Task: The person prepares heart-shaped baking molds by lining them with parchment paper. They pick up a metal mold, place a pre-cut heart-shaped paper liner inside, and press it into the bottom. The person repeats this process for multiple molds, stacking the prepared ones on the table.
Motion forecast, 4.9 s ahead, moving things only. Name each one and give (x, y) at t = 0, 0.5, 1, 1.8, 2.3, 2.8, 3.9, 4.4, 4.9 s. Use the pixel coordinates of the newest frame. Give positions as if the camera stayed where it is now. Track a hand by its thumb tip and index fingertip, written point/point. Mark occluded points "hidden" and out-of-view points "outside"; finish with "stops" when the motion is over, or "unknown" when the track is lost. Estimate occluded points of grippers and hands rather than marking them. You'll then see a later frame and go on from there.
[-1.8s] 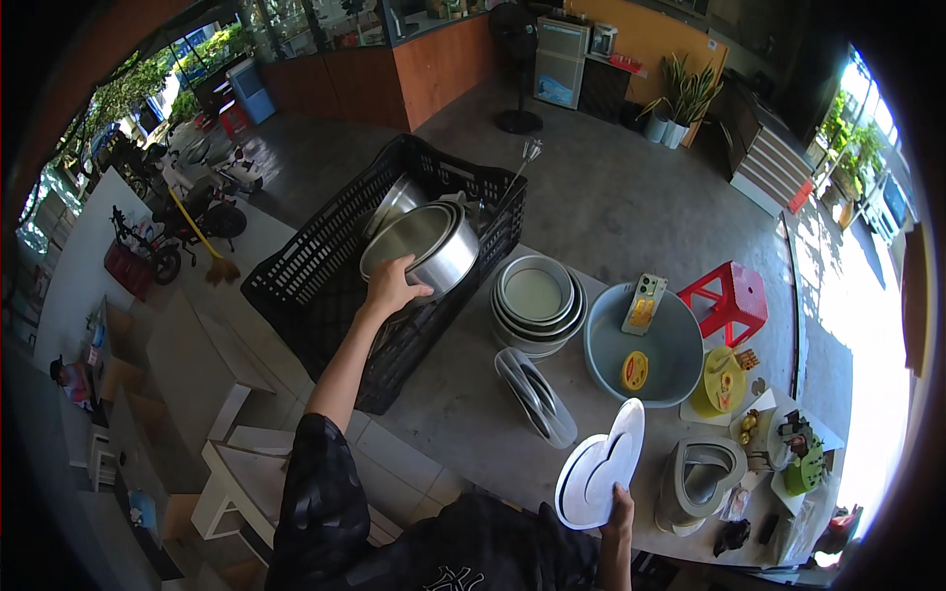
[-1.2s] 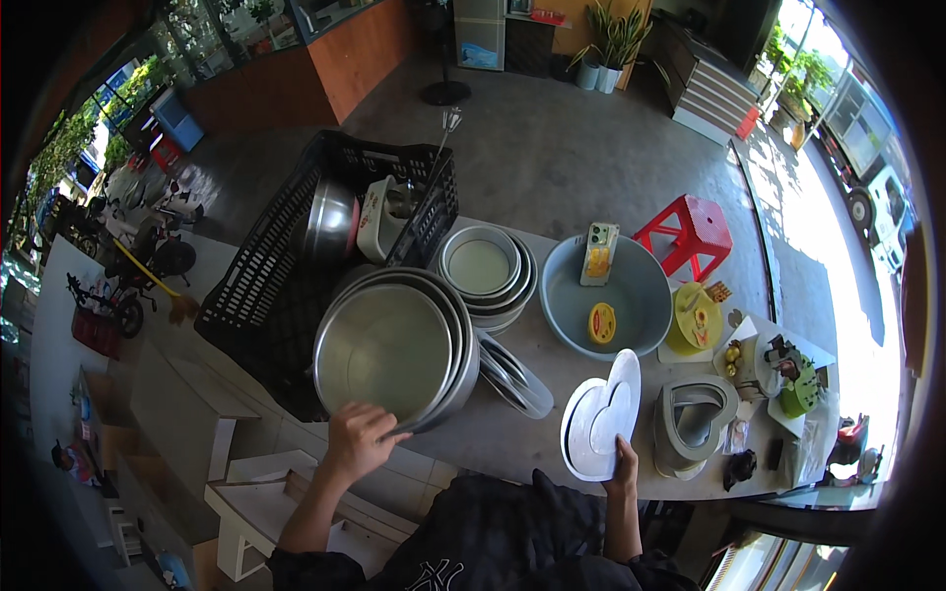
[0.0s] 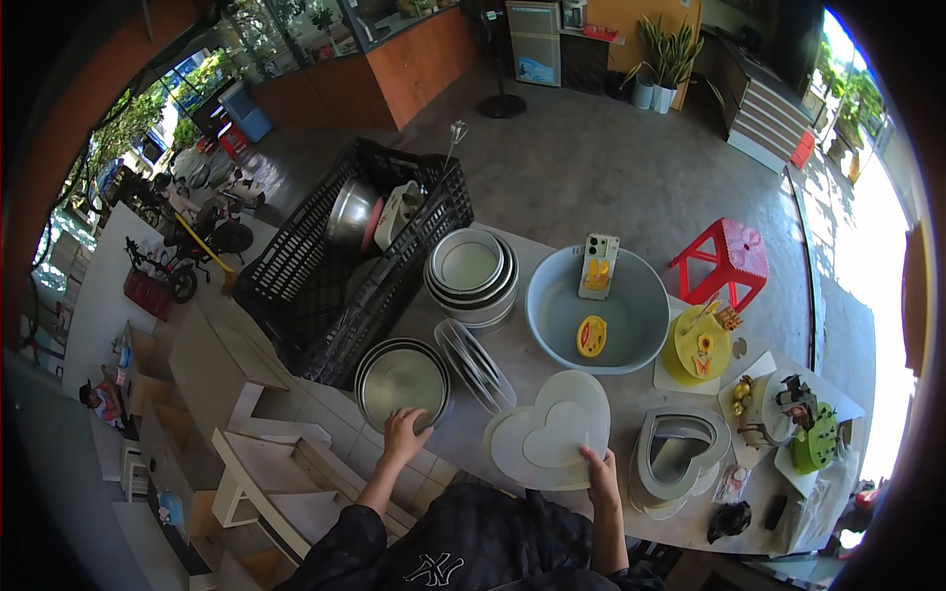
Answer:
heart-shaped metal base plates: (551, 436) (529, 420) (439, 365) (424, 361) (439, 367) (489, 354) (504, 355) (511, 357) (514, 368)
large nested steel mixing bowls: (355, 216) (355, 216) (355, 216) (355, 218) (328, 238) (325, 255) (436, 402) stops
small steel mixing bowl: hidden hidden hidden (346, 231) (325, 245) (320, 268) (440, 412) (442, 412) (329, 291)
left hand: (430, 428)/(424, 412) (391, 364)/(388, 356) (320, 265)/(332, 272) (349, 259)/(358, 258) (322, 284)/(327, 280) (296, 308)/(297, 294) (387, 381)/(384, 362) (417, 381)/(422, 363) (306, 286)/(311, 272)
right hand: (583, 448)/(577, 443) (559, 431)/(556, 429) (461, 383)/(462, 378) (440, 374)/(445, 371) (453, 384)/(459, 379) (503, 377)/(512, 372) (517, 388)/(519, 385) (522, 390)/(525, 390) (514, 404)/(520, 407)

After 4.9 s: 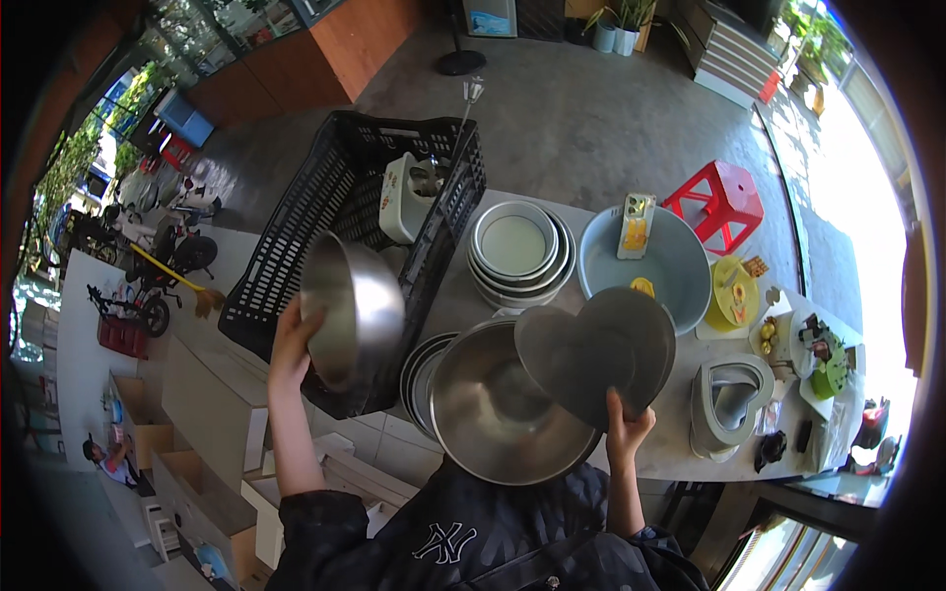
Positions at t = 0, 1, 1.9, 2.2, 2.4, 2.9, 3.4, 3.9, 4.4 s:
heart-shaped metal base plates: (599, 355) (535, 376) (525, 376) (491, 358) (437, 319) (334, 248) (306, 262) (298, 294) (294, 298)
large nested steel mixing bowls: (513, 402) (519, 396) (507, 395) (478, 374) (432, 339) (339, 271) (313, 271) (308, 300) (307, 301)
small steel mixing bowl: (352, 310) (318, 304) (318, 304) (318, 304) (318, 304) hidden hidden hidden hidden
left hand: (322, 312)/(322, 291) (439, 311)/(434, 291) (447, 380)/(451, 373) (411, 373)/(412, 364) (368, 362)/(362, 352) (307, 331)/(314, 329) (297, 323)/(308, 322) (307, 343)/(320, 340) (301, 340)/(307, 339)
right hand: (609, 393)/(613, 394) (557, 409)/(566, 395) (574, 400)/(584, 368) (616, 367)/(613, 347) (587, 357)/(597, 340) (555, 389)/(574, 353) (565, 391)/(574, 355) stops

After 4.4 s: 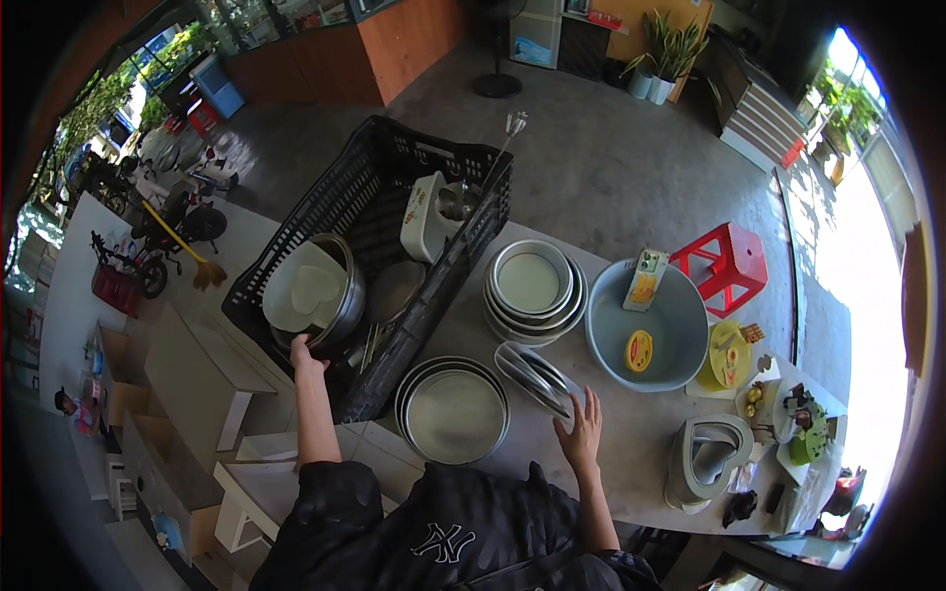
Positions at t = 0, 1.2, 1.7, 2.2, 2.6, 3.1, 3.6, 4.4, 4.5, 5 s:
small round aluminum cake pan: (455, 415) (451, 415) (481, 421) (626, 443) (633, 449) (622, 450) stops
aluminum cake pan ring: (452, 411) (452, 411) (454, 410) (455, 410) (455, 415) (450, 415) (479, 396) (565, 424) (582, 419) (618, 431)
round aluminum base disc: hidden hidden hidden (458, 416) (456, 418) (454, 417) (490, 395) (555, 416) (552, 403) (550, 388)
left hand: (307, 333)/(312, 332) (430, 379)/(416, 377) (427, 393)/(415, 404) (409, 399)/(399, 387) (408, 402)/(400, 397) (397, 401)/(389, 406) (414, 385)/(402, 395) (512, 401)/(499, 363) (531, 421)/(516, 366) (491, 396)/(496, 405)
right hand: (557, 422)/(574, 395) (502, 461)/(505, 448) (527, 450)/(531, 421) (651, 481)/(647, 466) (638, 489)/(628, 476) (629, 484)/(619, 482) (641, 464)/(662, 456) (626, 471)/(590, 432) (602, 484)/(558, 441) (626, 505)/(589, 460)

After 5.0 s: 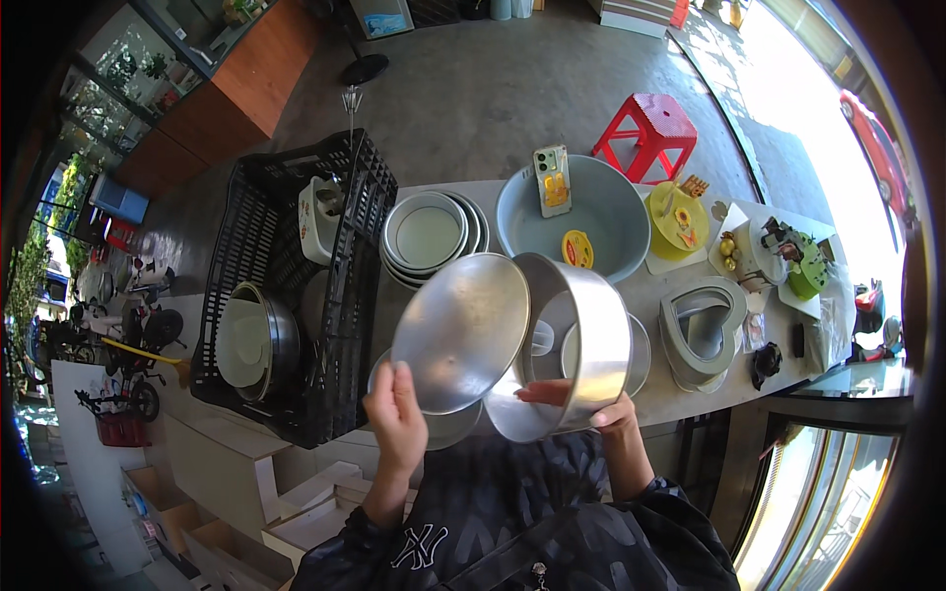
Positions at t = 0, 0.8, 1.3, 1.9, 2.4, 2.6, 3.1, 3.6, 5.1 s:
aluminum cake pan ring: (559, 347) (630, 347) (619, 357) (635, 362) (642, 358) (627, 366) stops
round aluminum base disc: (461, 332) (395, 312) (411, 323) (370, 330) (192, 377) (208, 366) (377, 346) (377, 366) (460, 355)
left hand: (402, 366)/(415, 372) (324, 332)/(329, 356) (343, 335)/(349, 355) (313, 352)/(321, 364) (185, 420)/(191, 415) (192, 413)/(198, 408) (302, 363)/(315, 357) (261, 339)/(220, 323) (240, 343)/(208, 342)
right hand: (603, 424)/(543, 390) (670, 407)/(670, 374) (662, 389)/(648, 361) (667, 374)/(667, 364) (695, 368)/(697, 362) (705, 349)/(719, 346) (416, 355)/(415, 338) (409, 367)/(409, 356) (503, 359)/(487, 354)

